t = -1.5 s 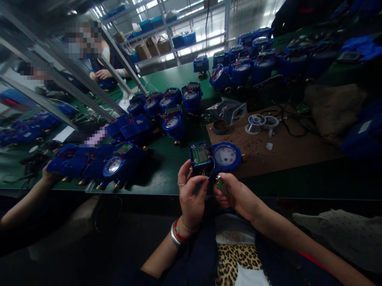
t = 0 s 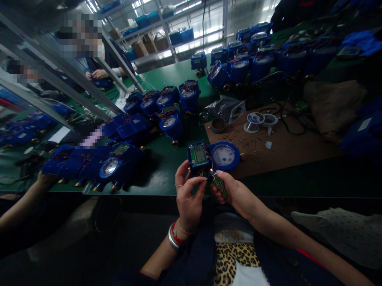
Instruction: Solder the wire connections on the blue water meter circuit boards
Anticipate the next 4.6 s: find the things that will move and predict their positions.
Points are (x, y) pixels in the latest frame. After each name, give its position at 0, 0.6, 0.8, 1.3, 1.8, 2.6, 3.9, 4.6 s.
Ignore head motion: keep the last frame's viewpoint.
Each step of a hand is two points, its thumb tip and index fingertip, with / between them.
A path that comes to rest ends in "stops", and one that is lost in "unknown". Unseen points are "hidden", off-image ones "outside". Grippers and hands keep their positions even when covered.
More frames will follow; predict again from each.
green lighter: (218, 184) (217, 185) (217, 185) (216, 187) (216, 187) (218, 184) (261, 137) (261, 137)
left hand: (205, 182)/(206, 182) (204, 181)/(204, 180) (204, 180)/(205, 180) (204, 179)/(204, 179) (204, 180)/(204, 180) (204, 180)/(204, 179) (206, 177)/(206, 176) (199, 181)/(195, 171)
right hand: (217, 171)/(213, 189) (215, 173)/(211, 190) (215, 173)/(211, 190) (214, 174)/(210, 192) (213, 174)/(211, 191) (216, 171)/(211, 188) (213, 169)/(210, 170) (223, 159)/(213, 155)

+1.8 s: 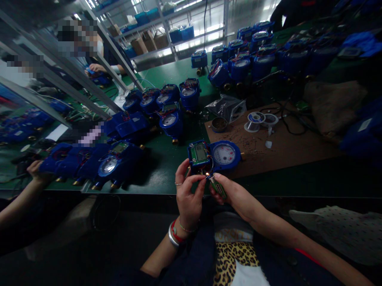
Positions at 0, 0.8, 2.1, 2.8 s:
green lighter: (217, 186) (219, 184) (262, 137) (262, 137)
left hand: (205, 180)/(205, 179) (205, 179)/(205, 179) (207, 176)/(207, 176) (200, 180)/(196, 170)
right hand: (214, 173)/(211, 191) (217, 171)/(212, 187) (214, 169)/(211, 169) (224, 158)/(214, 154)

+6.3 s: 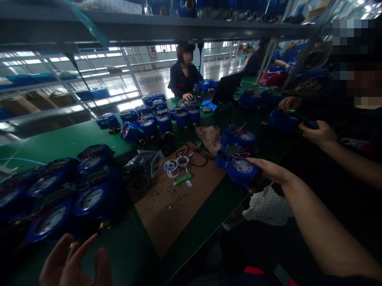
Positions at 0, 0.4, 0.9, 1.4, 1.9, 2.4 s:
blue water meter with loose wires: (238, 167) (234, 169) (201, 209) (102, 263) (110, 252) (111, 249)
right hand: (247, 159)/(240, 163) (244, 163)/(239, 163) (216, 195)/(212, 201) (118, 239)/(123, 246) (120, 230)/(125, 234) (126, 225)/(124, 230)

